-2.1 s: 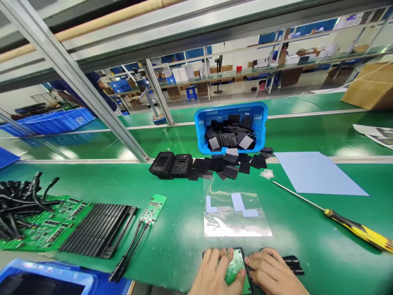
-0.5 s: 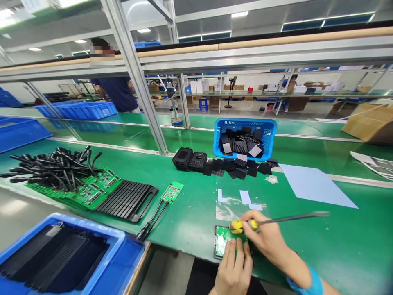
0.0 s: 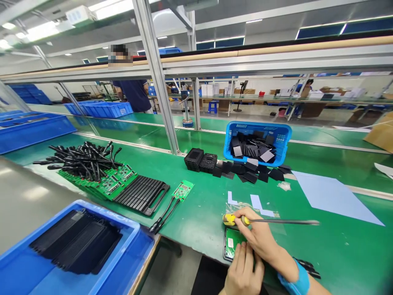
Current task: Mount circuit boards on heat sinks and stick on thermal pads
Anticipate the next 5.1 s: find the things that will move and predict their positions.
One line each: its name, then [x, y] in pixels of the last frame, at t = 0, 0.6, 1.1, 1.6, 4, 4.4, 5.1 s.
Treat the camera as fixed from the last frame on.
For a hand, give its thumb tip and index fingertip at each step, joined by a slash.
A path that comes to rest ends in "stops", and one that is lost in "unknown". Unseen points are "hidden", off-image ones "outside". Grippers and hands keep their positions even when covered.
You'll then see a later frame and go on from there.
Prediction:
green circuit board in black housing with cables: [238, 245] [243, 245] [248, 246] [247, 247] [240, 224] [243, 226] [243, 226]
yellow and black screwdriver: [241, 220] [274, 238] [274, 248] hidden [339, 234] stops
long light blue thermal pad: [257, 202] [257, 202] [257, 202] [257, 202] [261, 197] [258, 232] [256, 235]
left hand: [256, 261]/[258, 254] [265, 279]/[261, 240] [254, 283]/[257, 252] [252, 273]/[253, 250] [241, 227]/[239, 221] [242, 229]/[237, 220] [245, 229]/[239, 220]
right hand: [239, 220]/[237, 222] [269, 225]/[266, 230] [270, 237]/[270, 246] unknown

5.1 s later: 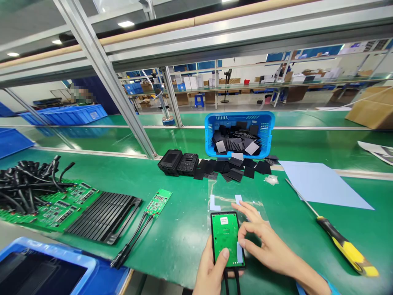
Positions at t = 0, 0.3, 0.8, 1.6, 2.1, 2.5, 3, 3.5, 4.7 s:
green circuit board in black housing with cables: [227, 240] [227, 240] [228, 241] [227, 240] [222, 239] [217, 238] [212, 237] [214, 236] [194, 233]
long light blue thermal pad: [239, 252] [240, 253] [240, 253] [238, 251] [232, 247] [228, 245] [223, 242] [227, 242] [203, 236]
small light blue thermal pad: [217, 208] [217, 208] [217, 208] [217, 208] [217, 208] [216, 209] [218, 225] [218, 226] [195, 220]
right hand: [240, 238]/[241, 245] [240, 240]/[242, 246] [239, 240]/[240, 246] [240, 236]/[240, 228] [221, 204]/[219, 207] [221, 208]/[220, 213] [221, 222]/[225, 229] [221, 226]/[223, 232] [247, 199]/[242, 201]

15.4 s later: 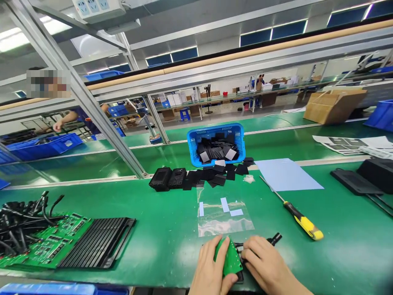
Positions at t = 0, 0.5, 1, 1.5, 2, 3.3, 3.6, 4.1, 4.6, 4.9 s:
green circuit board with two cables: [227, 256] [224, 261] [228, 265] [226, 259] stops
black heat sink housing: [236, 270] [234, 266] [235, 266] [233, 260] [234, 259] [229, 258] [227, 258] stops
left hand: [235, 278]/[228, 241] [230, 289]/[228, 249] outside/[233, 256] [238, 293]/[232, 252] [230, 273]/[234, 251] [228, 271]/[232, 248] [231, 269]/[233, 248] [243, 283]/[234, 253] [245, 281]/[236, 255] outside/[235, 259]
right hand: [250, 256]/[244, 265] [243, 266]/[242, 271] [242, 255]/[241, 260] [241, 251]/[243, 257] [241, 250]/[242, 251] [248, 268]/[245, 266] [245, 257]/[240, 254] [246, 264]/[237, 262] [246, 257]/[239, 262] [256, 253]/[249, 258]

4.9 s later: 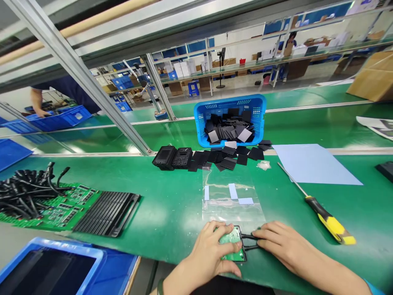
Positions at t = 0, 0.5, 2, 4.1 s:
yellow and black screwdriver: [320, 212] [320, 212] [202, 231] [338, 236]
green circuit board with two cables: [228, 244] [223, 244] [220, 238] [228, 228]
black heat sink housing: [228, 245] [223, 246] [220, 239] [226, 227]
left hand: [245, 285]/[239, 248] [239, 260]/[238, 244] [240, 246]/[242, 243] [192, 229]/[185, 212]
right hand: [264, 245]/[255, 248] [277, 217]/[279, 219] [203, 220]/[208, 225] [238, 234]/[228, 234]

